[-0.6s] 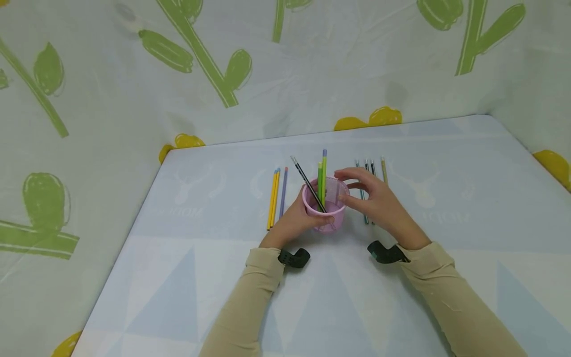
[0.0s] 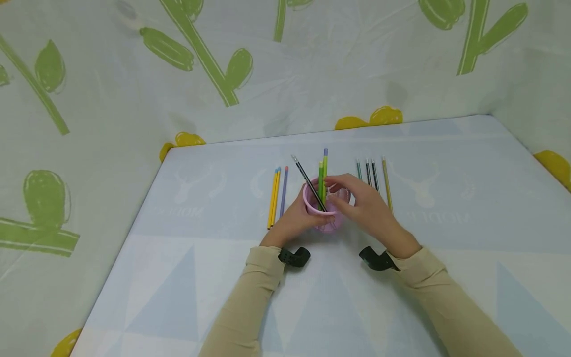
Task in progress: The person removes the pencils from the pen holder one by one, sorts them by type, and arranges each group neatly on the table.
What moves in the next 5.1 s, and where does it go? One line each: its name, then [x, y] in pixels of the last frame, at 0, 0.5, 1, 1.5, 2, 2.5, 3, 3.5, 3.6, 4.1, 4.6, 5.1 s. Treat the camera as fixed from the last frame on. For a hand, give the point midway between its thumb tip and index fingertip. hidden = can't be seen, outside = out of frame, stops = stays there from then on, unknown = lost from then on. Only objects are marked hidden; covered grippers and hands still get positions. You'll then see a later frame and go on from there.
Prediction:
black striped pencil: [310, 183] [309, 184] [309, 202] [311, 201] [317, 194] [319, 191] [324, 186] [322, 186] [321, 187] stops
right hand: [326, 190] [316, 195] [312, 205] [316, 211] [320, 208] [324, 206] [325, 200] [323, 200] stops

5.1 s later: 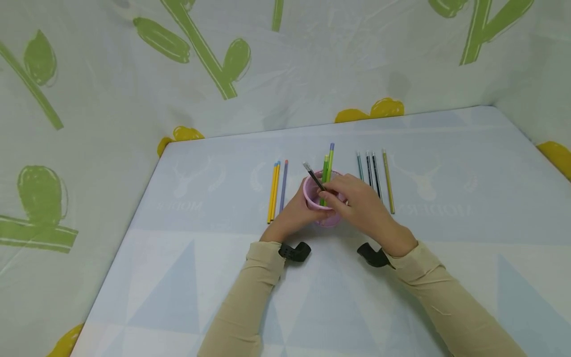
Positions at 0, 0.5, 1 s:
black striped pencil: [320, 185] [320, 187] [341, 167]
right hand: [320, 197] [320, 197] [334, 178]

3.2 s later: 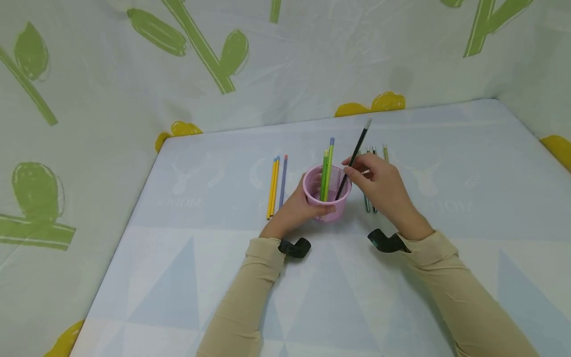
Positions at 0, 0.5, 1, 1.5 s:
black striped pencil: [352, 161] [345, 171] [341, 174] [341, 175]
left hand: [328, 189] [328, 189] [322, 176] [320, 168]

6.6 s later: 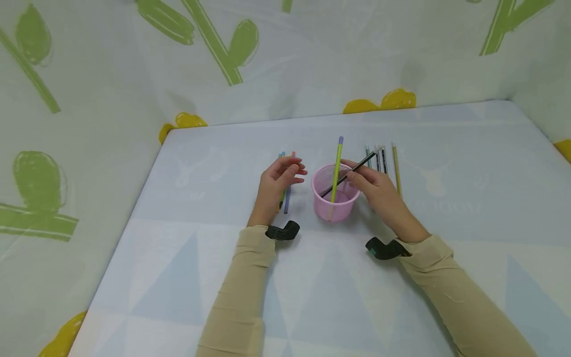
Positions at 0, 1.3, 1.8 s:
black striped pencil: [348, 175] [365, 164] [384, 153]
left hand: [297, 163] [328, 172] [328, 172]
right hand: [344, 171] [359, 160] [379, 147]

